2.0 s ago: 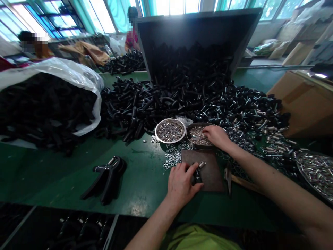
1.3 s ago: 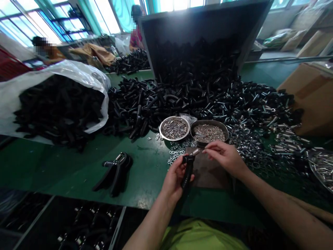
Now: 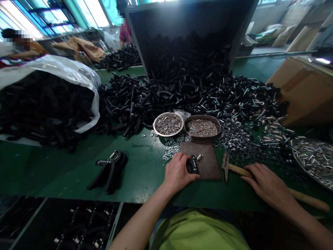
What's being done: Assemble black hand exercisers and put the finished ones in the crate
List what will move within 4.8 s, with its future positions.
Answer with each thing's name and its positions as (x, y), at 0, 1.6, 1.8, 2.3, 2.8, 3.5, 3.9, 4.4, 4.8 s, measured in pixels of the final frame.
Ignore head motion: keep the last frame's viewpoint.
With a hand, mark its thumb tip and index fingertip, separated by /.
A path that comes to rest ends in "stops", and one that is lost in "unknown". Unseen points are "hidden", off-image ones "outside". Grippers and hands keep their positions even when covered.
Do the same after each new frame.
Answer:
black hand exerciser handle with spring: (193, 165) (214, 163) (213, 161) (217, 169) (218, 171) (205, 192) (202, 192) (202, 189) (205, 186)
black hooked exerciser handle: hidden hidden hidden (126, 134) (119, 132) (189, 181) (186, 181) (185, 180) (190, 181)
left hand: (198, 177)/(191, 159) (142, 126)/(143, 124) (120, 122)/(117, 122) (124, 127)/(122, 127) (120, 125)/(114, 122) (216, 193)/(198, 176) (205, 180)/(194, 162) (204, 190)/(187, 160) (209, 195)/(194, 162)
right hand: (242, 175)/(244, 171) (206, 158)/(207, 157) (206, 158)/(204, 157) (214, 153)/(212, 154) (216, 157)/(214, 158) (209, 176)/(204, 178) (212, 180)/(205, 174) (195, 171)/(198, 177) (198, 176)/(199, 178)

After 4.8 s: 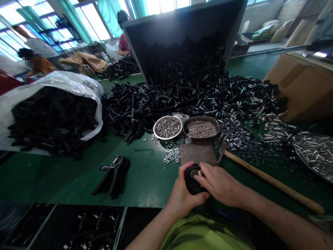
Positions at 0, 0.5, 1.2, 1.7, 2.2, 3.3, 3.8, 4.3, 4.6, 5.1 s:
black hand exerciser handle with spring: (206, 187) (201, 175) stops
black hooked exerciser handle: (190, 183) (186, 174) (186, 174) (186, 174) (186, 174) (186, 174) (186, 174) (187, 175) (188, 173) (189, 172)
wooden-handled hammer: (266, 178) (266, 178) (266, 178) (266, 178) (266, 178) (266, 178) (266, 178) (260, 175) (269, 177) (239, 174)
left hand: (208, 195)/(192, 164) (187, 145)/(186, 140) (176, 120)/(177, 121) (158, 122)/(158, 122) (163, 120)/(163, 121) (182, 158)/(182, 159) (187, 163)/(186, 158) (190, 164)/(195, 160) (195, 166)/(197, 167) (191, 174)/(191, 159)
right hand: (197, 177)/(198, 179) (205, 130)/(205, 133) (191, 121)/(189, 122) (171, 118)/(171, 121) (170, 117)/(170, 118) (194, 146)/(191, 147) (193, 153)/(191, 155) (225, 158)/(225, 155) (240, 163)/(238, 158) (218, 166)/(209, 155)

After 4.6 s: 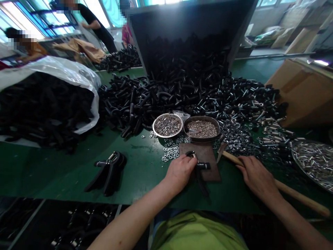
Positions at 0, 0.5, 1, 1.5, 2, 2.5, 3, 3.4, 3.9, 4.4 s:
black hand exerciser handle with spring: (199, 175) (199, 176) (195, 167) (191, 165) (190, 171) (190, 171) (191, 170) (189, 172) (192, 170) (190, 171)
black hooked exerciser handle: (187, 172) (187, 171) (191, 168) (206, 171) stops
wooden-handled hammer: (268, 181) (241, 178) (267, 184) (246, 164) (246, 164) (246, 164) (252, 168) (256, 171) (262, 175) (268, 154)
left hand: (194, 166)/(196, 167) (190, 173)/(190, 158) (191, 169)/(191, 159) (206, 178)/(203, 164) (196, 126)/(196, 125) (196, 123)/(195, 122) (185, 135)/(183, 137) (194, 159)/(191, 159) (202, 164)/(199, 163) (202, 164)/(197, 159)
right hand: (239, 166)/(237, 160) (219, 168)/(210, 155) (238, 173)/(232, 163) (211, 124)/(208, 127) (208, 122)/(207, 122) (204, 149)/(202, 151) (202, 150)/(202, 152) (201, 150)/(198, 151) (231, 162)/(230, 156) (260, 160)/(251, 143)

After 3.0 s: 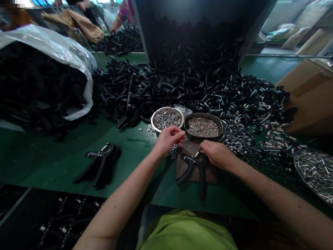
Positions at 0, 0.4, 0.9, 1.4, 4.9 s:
wooden-handled hammer: (253, 174) (257, 177) (263, 182) (280, 165) (262, 186)
left hand: (186, 133)/(184, 135) (193, 159)/(191, 159) (201, 164)/(198, 163) (201, 164)/(196, 159) (147, 100)/(147, 103)
right hand: (202, 150)/(202, 152) (201, 149)/(198, 150) (231, 165)/(231, 159) (268, 169)/(259, 149) (268, 137)/(262, 138)

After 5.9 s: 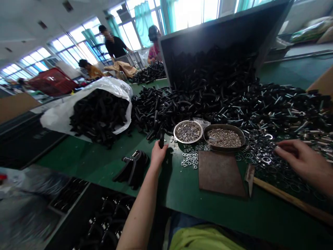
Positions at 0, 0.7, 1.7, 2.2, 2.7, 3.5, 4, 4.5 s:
black exerciser handle: (162, 131) (163, 127) (180, 165) (196, 174) (203, 178) (225, 197) (218, 183) (224, 184)
steel coil spring: (278, 148) (267, 156) (233, 171) (223, 178) (223, 173) (232, 180) (223, 165) (231, 171)
right hand: (277, 149)/(277, 145) (267, 155)/(266, 152) (230, 173)/(227, 170) (220, 180)/(219, 174) (222, 173)/(219, 167) (234, 166)/(231, 168) (235, 166)/(231, 167) (233, 180)/(225, 179)

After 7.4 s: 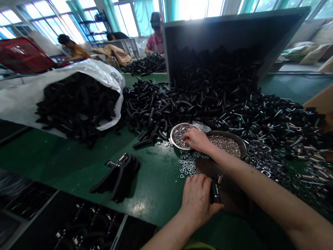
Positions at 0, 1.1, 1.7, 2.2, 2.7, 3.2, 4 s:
black exerciser handle: (214, 192) (214, 191) (217, 194) (217, 195) (208, 195) (215, 188) (216, 196)
steel coil spring: (220, 179) hidden (221, 182) (223, 181) (211, 171) (221, 175) (224, 186)
adjusting screw with black knob: (217, 199) (217, 197) (218, 200) (220, 200) (203, 179) (209, 189) (220, 204)
left hand: (223, 209)/(213, 182) (220, 207)/(213, 184) (221, 207)/(218, 180) (224, 208)/(221, 181) (200, 173)/(210, 180) (224, 197)/(218, 179) (223, 213)/(215, 188)
right hand: (185, 141)/(184, 142) (218, 176)/(218, 180) (220, 170)/(219, 172) (225, 140)/(223, 140) (226, 181)/(225, 180) (224, 187)/(219, 185) (285, 213)/(275, 202)

